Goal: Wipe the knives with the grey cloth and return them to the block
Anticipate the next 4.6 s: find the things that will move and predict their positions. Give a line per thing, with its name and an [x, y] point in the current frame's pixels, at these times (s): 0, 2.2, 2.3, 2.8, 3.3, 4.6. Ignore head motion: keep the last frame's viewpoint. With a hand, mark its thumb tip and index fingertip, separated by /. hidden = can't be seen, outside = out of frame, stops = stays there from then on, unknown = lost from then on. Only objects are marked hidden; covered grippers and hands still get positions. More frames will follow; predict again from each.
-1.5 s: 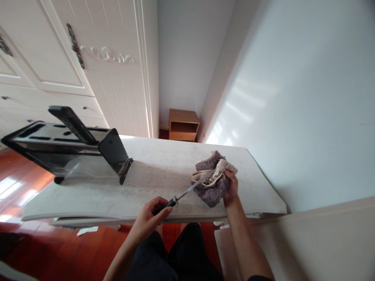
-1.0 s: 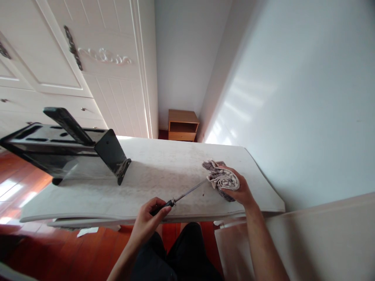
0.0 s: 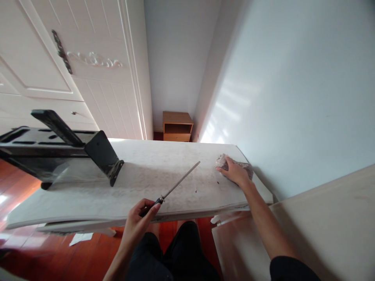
black-handled sharpening steel: [169, 191] outside outside outside hidden outside
grey patterned cloth: [233, 167] [208, 169] [199, 174] [141, 183] [140, 185] [138, 185]
left hand: [160, 204]/[156, 210] outside unknown
right hand: [220, 166]/[229, 155] [195, 177]/[199, 166] [182, 183]/[187, 171] [119, 198]/[124, 180] [115, 205]/[123, 183] [114, 205]/[122, 183]

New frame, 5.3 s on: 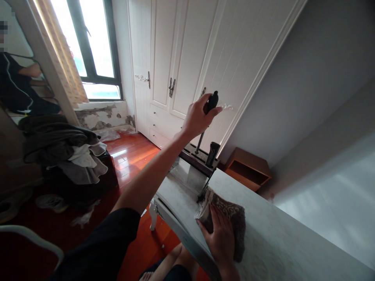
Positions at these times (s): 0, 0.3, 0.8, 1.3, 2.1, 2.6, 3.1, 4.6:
black-handled sharpening steel: [204, 129] [199, 147] stops
grey patterned cloth: [223, 219] [223, 218] [223, 218] [223, 219] [224, 217] [263, 242] outside outside
left hand: [220, 109]/[217, 105] [212, 132]/[208, 130] [206, 143]/[204, 139] [197, 147]/[195, 139] [209, 214]/[211, 214] [239, 236]/[239, 232] [258, 255]/[258, 253] [213, 220]/[215, 219]
right hand: [198, 221]/[210, 205] [199, 221]/[210, 205] [199, 221]/[210, 204] [199, 221]/[210, 204] [211, 223]/[214, 206] [248, 238]/[256, 225] outside [236, 226]/[232, 226]

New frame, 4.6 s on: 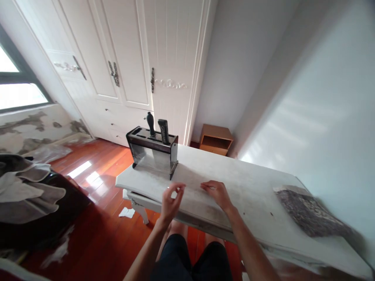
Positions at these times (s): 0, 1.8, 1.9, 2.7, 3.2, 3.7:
black-handled sharpening steel: [152, 133] [219, 146] [230, 146] [286, 158] [289, 160] [289, 160]
grey patterned cloth: [311, 212] [311, 212] [311, 212] [311, 212] [311, 212] [318, 210]
black and clear knife block: [154, 153] [216, 162] [226, 164] [281, 176] stops
left hand: [181, 187]/[183, 186] [199, 159]/[201, 160] [205, 160]/[208, 159] [260, 173]/[255, 166] [260, 181]/[255, 167] [257, 181]/[252, 165]
right hand: [202, 184]/[200, 185] [230, 172]/[231, 161] [240, 175]/[242, 165] [304, 184]/[305, 181] [302, 195]/[301, 187] [301, 208]/[304, 197]

